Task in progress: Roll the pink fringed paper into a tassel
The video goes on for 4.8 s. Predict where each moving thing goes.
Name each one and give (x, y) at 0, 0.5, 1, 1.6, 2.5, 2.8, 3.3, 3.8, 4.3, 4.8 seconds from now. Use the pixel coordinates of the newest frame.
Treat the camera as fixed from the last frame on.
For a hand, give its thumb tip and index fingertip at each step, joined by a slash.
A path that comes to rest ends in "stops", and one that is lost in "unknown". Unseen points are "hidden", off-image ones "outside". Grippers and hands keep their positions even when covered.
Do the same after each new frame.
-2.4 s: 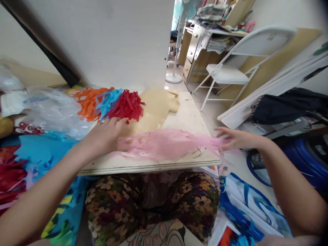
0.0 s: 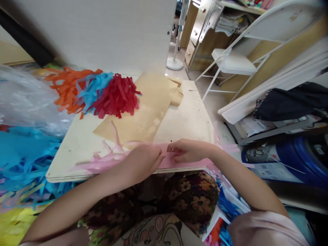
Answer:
pink fringed paper: (165, 156) (170, 153) (171, 148) (170, 149) (170, 148) (170, 147) (174, 149) (171, 148) (169, 148) (167, 149)
left hand: (163, 153)/(156, 162) (163, 146)/(154, 154) (159, 141)/(150, 149) (157, 141)/(149, 149) (158, 139)/(150, 147) (154, 141)/(153, 147) (166, 140)/(166, 138) (164, 146)/(162, 146) (165, 155)/(161, 148) (162, 154)/(160, 147)
right hand: (175, 159)/(171, 158) (181, 148)/(186, 154) (185, 145)/(195, 150) (182, 143)/(193, 150) (182, 141)/(191, 154) (181, 141)/(189, 152) unknown

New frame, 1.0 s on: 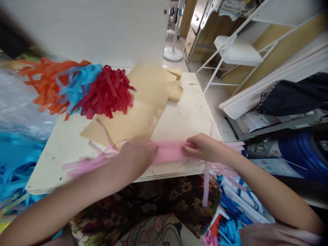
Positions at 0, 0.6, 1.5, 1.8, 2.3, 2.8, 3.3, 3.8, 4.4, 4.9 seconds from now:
pink fringed paper: (170, 151) (168, 152) (168, 150) (168, 150) (172, 153) (170, 151) (168, 152) (165, 153) (162, 153) (169, 152)
left hand: (155, 144)/(146, 153) (154, 144)/(145, 152) (154, 142)/(146, 150) (150, 144)/(149, 150) (163, 144)/(163, 141) (161, 150)/(159, 150) (163, 160)/(158, 152) (160, 159)/(157, 151) (159, 159)/(158, 150) (162, 161)/(163, 152)
right hand: (185, 148)/(196, 153) (182, 145)/(194, 153) (181, 143)/(192, 157) (181, 143)/(189, 155) unknown

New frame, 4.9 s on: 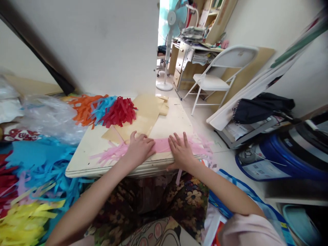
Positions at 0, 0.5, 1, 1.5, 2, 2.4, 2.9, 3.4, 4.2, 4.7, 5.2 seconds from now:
pink fringed paper: (161, 145) (158, 144) (160, 146) (160, 147) (161, 151) (159, 152) (159, 152) (163, 152) (158, 150) (164, 151) (164, 151)
left hand: (156, 149)/(157, 144) (178, 167)/(168, 145) (162, 164)/(158, 146) (164, 165)/(161, 148) (160, 162)/(163, 158) (155, 161)/(155, 160) (153, 153)/(152, 157) (147, 151)/(150, 155) (147, 149)/(149, 152) (153, 146)/(149, 152) (153, 145)/(149, 151)
right hand: (166, 168)/(169, 139) (169, 155)/(168, 140) (175, 164)/(169, 140) (226, 146)/(220, 135) (166, 163)/(163, 161) (166, 159)/(165, 160) (163, 154)/(166, 157) (174, 151)/(179, 156) (162, 150)/(162, 153) (174, 150)/(179, 152) (175, 150)/(181, 153)

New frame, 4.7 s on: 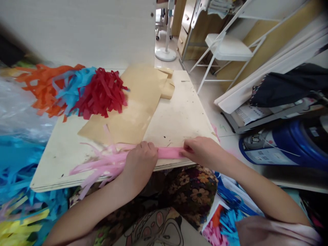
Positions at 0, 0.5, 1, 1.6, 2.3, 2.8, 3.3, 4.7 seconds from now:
pink fringed paper: (168, 152) (168, 152) (168, 153) (163, 154) (157, 153) (160, 153) (166, 155) (162, 160)
left hand: (153, 148)/(147, 153) (154, 146)/(148, 152) (151, 147)/(150, 150) (157, 167)/(160, 157) (160, 185)/(156, 162) (161, 181)/(157, 161) (161, 178)/(158, 158) (148, 163)/(144, 166)
right hand: (181, 150)/(188, 153) (183, 150)/(191, 153) (183, 150)/(189, 152) (168, 165)/(160, 148) (160, 165)/(153, 145) (162, 163)/(156, 145) (190, 161)/(180, 143) (178, 160)/(179, 161)

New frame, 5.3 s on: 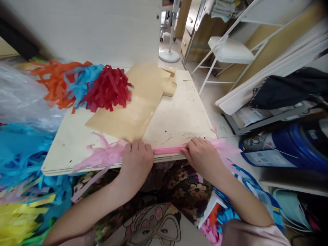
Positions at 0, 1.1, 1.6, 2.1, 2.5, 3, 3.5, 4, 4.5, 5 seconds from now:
pink fringed paper: (167, 150) (166, 150) (163, 151) (158, 151) (156, 151) (157, 151) (157, 151) (163, 150) (163, 154) (161, 155)
left hand: (150, 148)/(145, 152) (150, 148)/(147, 152) (154, 155)/(157, 153) (143, 165)/(150, 156) (144, 170)/(147, 166) (146, 170)/(148, 168) (146, 170)/(147, 168) (155, 168)/(162, 153) (155, 163)/(160, 156) (152, 155)/(149, 158)
right hand: (183, 149)/(189, 152) (184, 147)/(188, 150) (175, 152)/(174, 153) (165, 164)/(152, 146) (164, 163)/(149, 144) (165, 161)/(150, 145) (173, 159)/(163, 144) (189, 155)/(181, 142) (166, 164)/(162, 157) (173, 156)/(173, 159)

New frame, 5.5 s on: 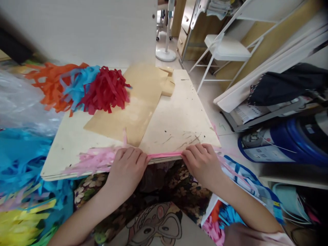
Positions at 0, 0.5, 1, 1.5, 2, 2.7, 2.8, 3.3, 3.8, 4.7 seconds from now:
pink fringed paper: (164, 155) (162, 155) (157, 154) (162, 154) (164, 153) (164, 152) (164, 152) (162, 154) (159, 154) (164, 153)
left hand: (147, 156)/(144, 160) (152, 160)/(154, 158) (149, 155)/(149, 157) (143, 156)/(143, 158) (146, 152)/(140, 157) (145, 149)/(141, 153) (147, 148)/(146, 150) (152, 164)/(153, 155) (149, 170)/(148, 161) (144, 166)/(146, 156)
right hand: (186, 154)/(186, 156) (174, 156)/(173, 158) (162, 154)/(164, 156) (180, 153)/(182, 155) (185, 150)/(188, 153) (185, 149)/(187, 152) (184, 150)/(183, 150) (180, 164)/(179, 154) (166, 164)/(153, 143) (189, 159)/(183, 148)

